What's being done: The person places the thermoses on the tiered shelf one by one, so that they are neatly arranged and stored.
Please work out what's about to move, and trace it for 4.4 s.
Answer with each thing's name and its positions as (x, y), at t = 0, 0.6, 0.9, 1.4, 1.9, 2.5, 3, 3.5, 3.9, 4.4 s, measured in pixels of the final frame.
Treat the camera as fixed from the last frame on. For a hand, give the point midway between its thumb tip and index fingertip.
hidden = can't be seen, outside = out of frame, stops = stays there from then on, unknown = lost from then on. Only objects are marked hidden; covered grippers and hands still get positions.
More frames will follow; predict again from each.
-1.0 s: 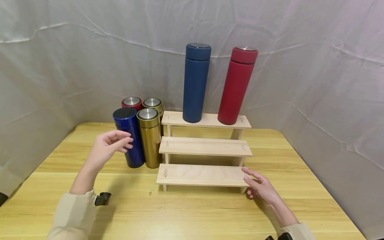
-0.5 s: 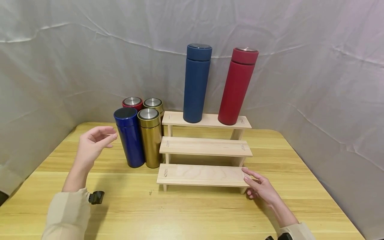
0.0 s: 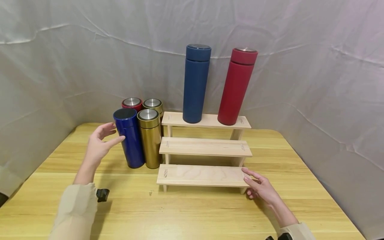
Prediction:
glossy royal blue thermos: (130, 139) (130, 139) (130, 138) (130, 139) (125, 140) (121, 139) (122, 139) (137, 136) (152, 133) (170, 128)
left hand: (121, 130) (132, 132) (133, 135) (132, 136) (127, 137) (121, 140) (125, 139) (139, 134) (154, 130) (172, 126)

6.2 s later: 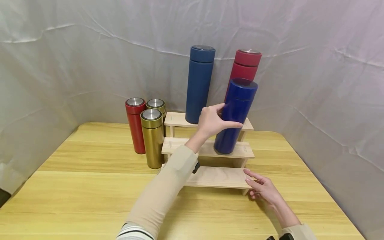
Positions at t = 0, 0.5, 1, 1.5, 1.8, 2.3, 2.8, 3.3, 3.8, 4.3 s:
glossy royal blue thermos: (235, 117) (241, 118) stops
left hand: (237, 115) (244, 117) (243, 117) (242, 118) (238, 120) (226, 127) (211, 130) (198, 132) (181, 132) (166, 131)

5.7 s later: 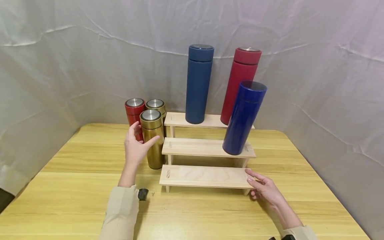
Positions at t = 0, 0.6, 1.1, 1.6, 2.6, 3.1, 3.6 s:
gold thermos with silver top: (153, 139) (153, 139) (152, 139) (152, 139) (145, 127) (140, 116) (148, 111)
left hand: (150, 129) (153, 132) (155, 134) (155, 134) (145, 118) (143, 106) (153, 100)

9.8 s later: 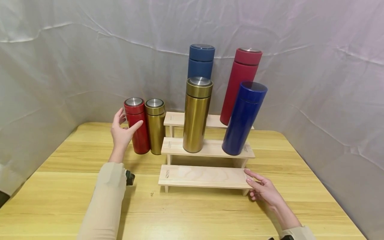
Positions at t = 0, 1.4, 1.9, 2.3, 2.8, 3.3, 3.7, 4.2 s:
glossy red thermos with silver top: (138, 126) (137, 126) (137, 126) (133, 127) (131, 125) (131, 128) (131, 130) (135, 133)

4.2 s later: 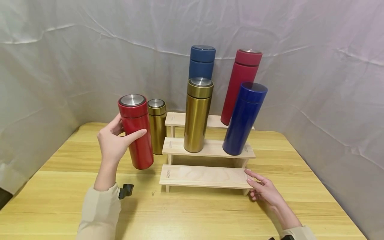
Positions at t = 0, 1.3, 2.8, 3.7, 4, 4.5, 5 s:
glossy red thermos with silver top: (137, 132) (168, 139) (216, 146) (238, 148) (243, 150) (246, 151) (246, 151)
left hand: (138, 119) (168, 127) (220, 136) (242, 137) (248, 140) stops

